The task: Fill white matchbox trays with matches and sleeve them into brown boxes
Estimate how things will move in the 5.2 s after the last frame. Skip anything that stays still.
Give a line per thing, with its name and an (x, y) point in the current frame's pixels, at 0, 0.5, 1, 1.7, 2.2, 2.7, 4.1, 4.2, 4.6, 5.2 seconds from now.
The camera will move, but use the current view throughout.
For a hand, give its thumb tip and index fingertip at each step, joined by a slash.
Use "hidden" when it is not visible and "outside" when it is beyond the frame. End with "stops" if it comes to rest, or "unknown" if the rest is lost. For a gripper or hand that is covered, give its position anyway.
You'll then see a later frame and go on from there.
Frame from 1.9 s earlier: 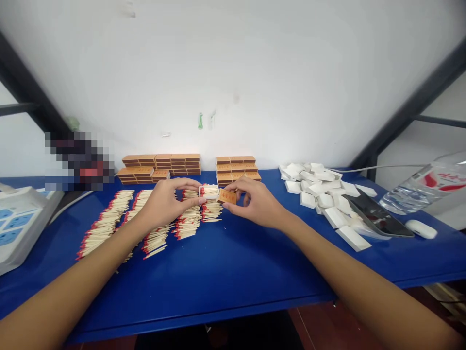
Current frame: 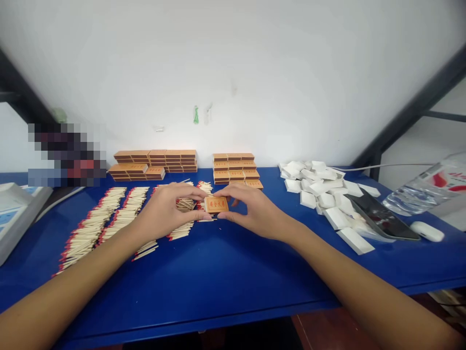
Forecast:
brown matchbox sleeve: (216, 204) (223, 189) (221, 186) stops
brown matchbox sleeve: (154, 171) (154, 171) (154, 171) (154, 171) (153, 171) (231, 181) hidden hidden hidden hidden
white matchbox tray: hidden hidden hidden hidden hidden hidden (210, 202) (211, 201) (213, 203) (221, 199)
left hand: (212, 213)/(208, 199) (191, 187)/(189, 181) (185, 183)/(184, 178) (135, 169)/(137, 162) (143, 169)/(143, 163) (172, 170)/(168, 160) (209, 213)/(210, 194) (209, 213)/(210, 192) (210, 212)/(215, 192) (216, 210)/(219, 196)
right hand: (222, 212)/(212, 197) (224, 193)/(221, 185) (224, 190)/(217, 185) (158, 169)/(166, 174) (156, 171)/(162, 174) (228, 178)/(250, 185) (220, 211)/(222, 197) (220, 211)/(221, 194) (218, 205)/(224, 213) (212, 206)/(218, 226)

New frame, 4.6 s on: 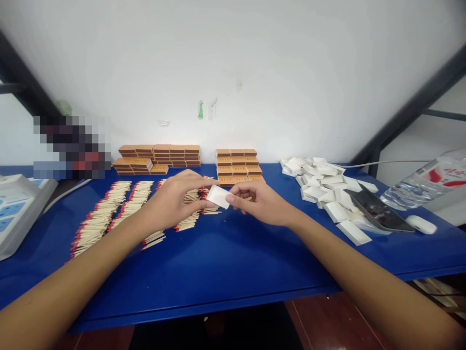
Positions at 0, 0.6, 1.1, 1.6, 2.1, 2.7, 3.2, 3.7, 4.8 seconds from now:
white matchbox tray: (219, 196) (228, 191) (228, 190) (202, 172) (206, 180) (205, 181) (207, 188) (218, 197) (207, 183)
pinch of red-tipped matches: hidden hidden hidden hidden (223, 217) (220, 217) (223, 207) (219, 201) hidden
left hand: (217, 205)/(220, 186) (223, 202)/(226, 188) (224, 206)/(232, 186) (200, 181)/(199, 165) (203, 189)/(203, 172) (204, 190)/(204, 173) (207, 197)/(208, 182) (220, 208)/(221, 194) (208, 191)/(206, 175)
right hand: (224, 197)/(229, 206) (219, 198)/(224, 219) (219, 192)/(219, 219) (218, 215)/(220, 217) (232, 212)/(235, 214) (226, 214)/(231, 216) (228, 204)/(232, 208) (227, 199)/(229, 201) (224, 209)/(226, 212)

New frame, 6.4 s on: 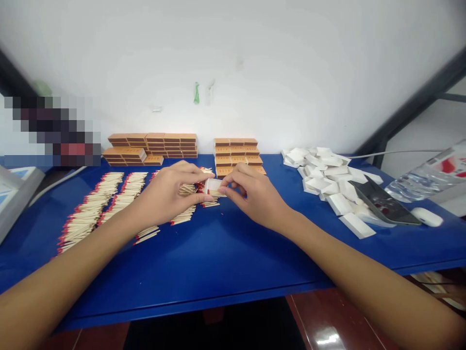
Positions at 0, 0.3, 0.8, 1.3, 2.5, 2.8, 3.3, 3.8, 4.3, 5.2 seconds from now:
white matchbox tray: (214, 188) (206, 173) (205, 175) (215, 189) (203, 174) (203, 174) (214, 188) (204, 176) stops
pinch of red-tipped matches: hidden (211, 204) (211, 208) (216, 186) hidden hidden hidden hidden hidden hidden
pinch of red-tipped matches: hidden hidden hidden hidden (208, 208) (208, 208) (215, 184) hidden hidden hidden
left hand: (215, 199)/(219, 179) (208, 185)/(206, 169) (206, 183)/(204, 168) (217, 198)/(216, 183) (206, 182)/(201, 168) (206, 181)/(201, 168) (214, 197)/(215, 181) (207, 185)/(203, 169) stops
right hand: (224, 188)/(224, 191) (221, 199)/(222, 201) (221, 205)/(222, 208) (225, 186)/(226, 189) (219, 207)/(219, 206) (218, 205)/(220, 209) (225, 184)/(226, 186) (221, 198)/(221, 198) (218, 200)/(219, 200) (220, 205)/(220, 207)

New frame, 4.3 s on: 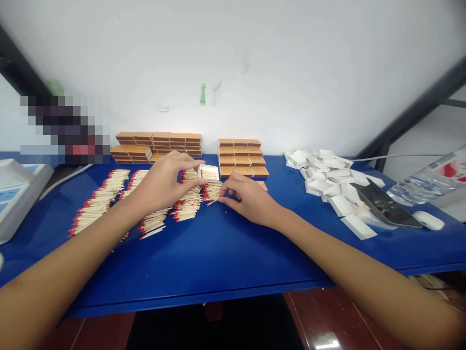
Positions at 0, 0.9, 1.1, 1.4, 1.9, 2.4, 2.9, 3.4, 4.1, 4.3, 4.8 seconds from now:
white matchbox tray: (209, 173) (208, 175) (208, 176) (210, 177) (214, 181) (218, 182) (210, 172) stops
pinch of red-tipped matches: (213, 202) (215, 205) (214, 206) (215, 206) (219, 189) (219, 180) hidden hidden hidden hidden hidden
pinch of red-tipped matches: hidden hidden hidden hidden hidden hidden (214, 204) (214, 204) (217, 213) (216, 213) (215, 216)
left hand: (212, 181)/(207, 167) (211, 181)/(207, 169) (212, 183)/(208, 169) (212, 184)/(210, 170) (217, 191)/(213, 177) (221, 191)/(217, 178) (213, 181)/(207, 166) stops
right hand: (222, 198)/(223, 198) (224, 203)/(224, 205) (223, 204)/(221, 205) (221, 205)/(220, 206) (225, 188)/(228, 190) (229, 182)/(232, 185) (223, 198)/(223, 198) (224, 206)/(225, 207) (222, 204)/(217, 207) (219, 204)/(216, 207) (218, 212)/(221, 216)

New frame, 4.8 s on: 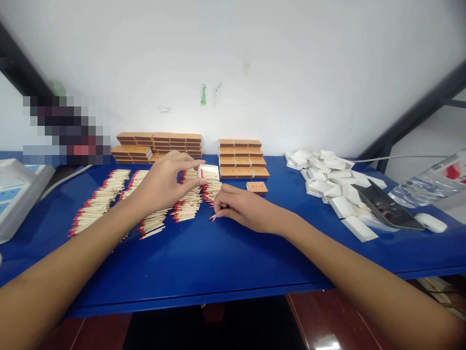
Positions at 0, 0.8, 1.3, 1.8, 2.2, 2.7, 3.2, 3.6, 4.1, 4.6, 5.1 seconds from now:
white matchbox tray: (209, 173) (215, 181) (218, 183) (210, 173) (211, 177) (220, 186) (211, 177) (211, 177) (211, 178) (210, 177) (212, 181)
pinch of red-tipped matches: (214, 217) (222, 180) (220, 182) hidden hidden hidden hidden hidden hidden hidden hidden
pinch of red-tipped matches: hidden hidden hidden (217, 206) (223, 195) (222, 185) hidden hidden hidden hidden hidden
pinch of red-tipped matches: hidden hidden hidden hidden (218, 206) (218, 206) (218, 206) (218, 207) (217, 211) (216, 212) (219, 196)
left hand: (212, 181)/(208, 167) (218, 190)/(215, 175) (221, 191)/(219, 176) (213, 180)/(208, 166) (212, 186)/(209, 170) (221, 194)/(220, 180) (215, 185)/(211, 170) (214, 184)/(212, 171) stops
right hand: (218, 212)/(220, 216) (228, 181)/(231, 186) (227, 182)/(228, 185) (223, 207)/(229, 207) (229, 195)/(233, 198) (230, 186)/(231, 186) (227, 203)/(229, 202) (226, 203)/(229, 205) (223, 205)/(226, 207) (224, 210)/(229, 210) (224, 198)/(229, 201)

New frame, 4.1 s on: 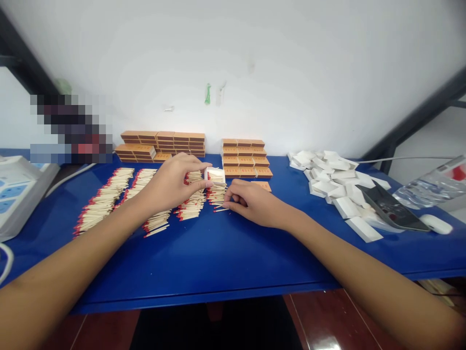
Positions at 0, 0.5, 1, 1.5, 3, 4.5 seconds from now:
white matchbox tray: (215, 176) (214, 175) (216, 179) (223, 181) (225, 185) (213, 177)
pinch of red-tipped matches: (221, 209) (220, 210) (223, 195) (225, 181) hidden hidden
left hand: (218, 182)/(215, 171) (216, 182)/(215, 170) (219, 184)/(216, 172) (225, 190)/(224, 177) (226, 193)/(225, 179) (218, 184)/(214, 171)
right hand: (226, 203)/(229, 206) (227, 209)/(232, 209) (228, 197)/(232, 200) (233, 181)/(237, 184) (231, 181)/(234, 183) (227, 196)/(231, 199)

